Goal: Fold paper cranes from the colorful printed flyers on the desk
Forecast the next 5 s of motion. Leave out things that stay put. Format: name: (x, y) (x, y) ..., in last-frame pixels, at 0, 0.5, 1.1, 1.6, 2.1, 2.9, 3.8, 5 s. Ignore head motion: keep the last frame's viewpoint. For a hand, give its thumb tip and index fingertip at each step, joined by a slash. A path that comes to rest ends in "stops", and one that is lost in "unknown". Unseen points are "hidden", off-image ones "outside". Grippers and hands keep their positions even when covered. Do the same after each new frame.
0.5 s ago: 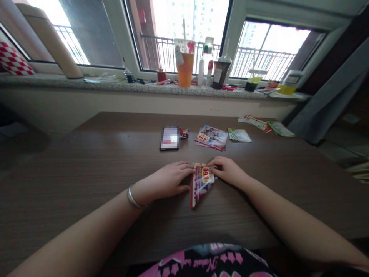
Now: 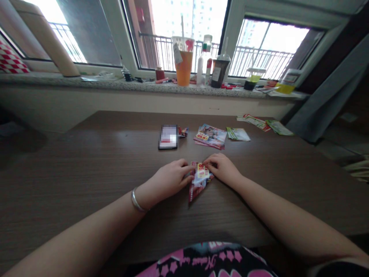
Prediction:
colorful printed flyer with red-bordered white back: (199, 178) (199, 172) (199, 169) (199, 169) (198, 168) (199, 164) (201, 162) (198, 158)
left hand: (194, 176)/(198, 169) (200, 185)/(199, 169) (196, 185)/(202, 171) (197, 182)/(201, 167) (194, 177)/(199, 163) (194, 175)/(203, 172) (194, 181)/(207, 170) (193, 179)/(204, 167)

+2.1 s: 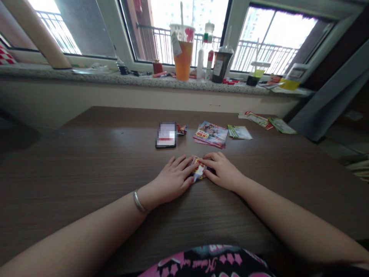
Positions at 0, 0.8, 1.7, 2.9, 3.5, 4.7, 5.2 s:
colorful printed flyer with red-bordered white back: (198, 168) (199, 164) (201, 162) (198, 158) stops
left hand: (193, 178)/(199, 163) (194, 177)/(203, 173) (193, 182)/(207, 171) (193, 181)/(205, 168) (193, 181)/(204, 169) (196, 179)/(202, 167) (196, 179)/(201, 166)
right hand: (203, 171)/(198, 162) (205, 165)/(198, 160) (211, 168)/(204, 163) (208, 171)/(200, 170) (213, 171)/(211, 173) (221, 165)/(220, 167) (221, 161)/(219, 162)

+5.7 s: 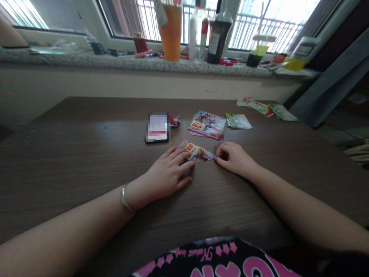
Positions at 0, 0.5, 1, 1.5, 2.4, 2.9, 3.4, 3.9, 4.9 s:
colorful printed flyer with red-bordered white back: (194, 152) (190, 147) (193, 147) (196, 161) (191, 165) (178, 174) (182, 174) (183, 172) (185, 165)
left hand: (191, 179)/(196, 164) (180, 154)/(174, 129) (183, 156)/(188, 156) (187, 172)/(197, 166) (190, 177)/(199, 167) (192, 180)/(204, 169) (194, 187)/(205, 169) (193, 185)/(204, 168) (191, 174)/(195, 164)
right hand: (217, 159)/(219, 159) (216, 158)/(216, 158) (217, 156)/(216, 155) (222, 153)/(218, 150) (210, 157)/(211, 153) (205, 167)/(206, 161) (213, 165)/(210, 164) (211, 167)/(208, 169) (209, 173)/(201, 166)

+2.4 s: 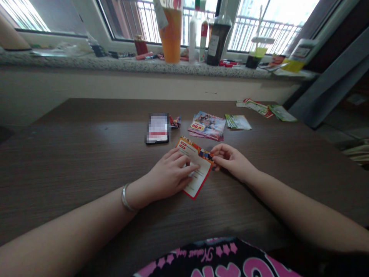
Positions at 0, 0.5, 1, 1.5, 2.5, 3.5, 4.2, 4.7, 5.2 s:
colorful printed flyer with red-bordered white back: (191, 166) (179, 176) (183, 175) (184, 173) (186, 167) (196, 153) (195, 150) (195, 151) (194, 154)
left hand: (191, 178)/(200, 168) (193, 182)/(205, 171) (195, 188)/(205, 171) (194, 186)/(204, 169) (192, 176)/(196, 165) (186, 167)/(189, 155) (181, 155)/(184, 140) (183, 157)/(189, 154) (189, 169)/(200, 168)
right hand: (211, 159)/(212, 154) (206, 168)/(206, 162) (214, 166)/(211, 166) (212, 169)/(208, 171) (209, 174)/(202, 167) (214, 166)/(206, 164) (214, 157)/(208, 145) (212, 157)/(205, 154) (209, 161)/(205, 159)

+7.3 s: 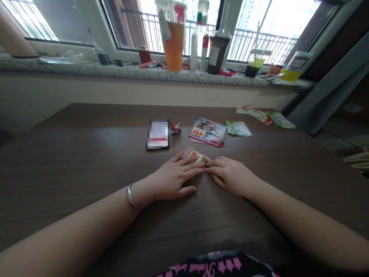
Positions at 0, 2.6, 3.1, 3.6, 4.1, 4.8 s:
colorful printed flyer with red-bordered white back: (195, 159) (188, 161) (192, 155) (193, 154) (193, 157) (192, 172)
right hand: (212, 175)/(204, 172) (212, 172)/(204, 170) (213, 169)/(206, 166) (214, 168)/(208, 163) (213, 170)/(205, 161) (207, 175)/(202, 166)

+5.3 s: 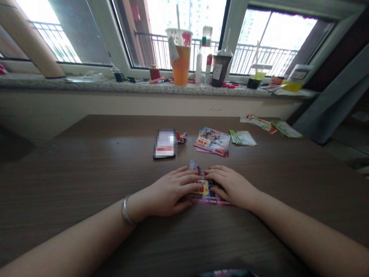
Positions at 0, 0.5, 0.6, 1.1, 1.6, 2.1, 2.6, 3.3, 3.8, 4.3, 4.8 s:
colorful printed flyer with red-bordered white back: (203, 189) (197, 189) (197, 189) (196, 190) (196, 187) (195, 192) (197, 189) (203, 181) (201, 183) (200, 188) (202, 187)
left hand: (192, 203)/(206, 188) (192, 202)/(201, 178) (192, 204)/(200, 178) (191, 206)/(199, 179) (195, 200)/(199, 181) (195, 193)/(200, 180) (191, 194)/(195, 161) (190, 193)/(203, 181) (190, 194)/(201, 187) (194, 212)/(196, 188) (192, 202)/(198, 185)
right hand: (211, 189)/(203, 178) (211, 207)/(204, 186) (211, 203)/(204, 187) (210, 203)/(204, 187) (209, 199)/(205, 189) (208, 197)/(206, 192) (211, 187)/(212, 187) (217, 172)/(221, 176) (217, 176)/(221, 175) (220, 189)/(202, 183) (218, 206)/(205, 187)

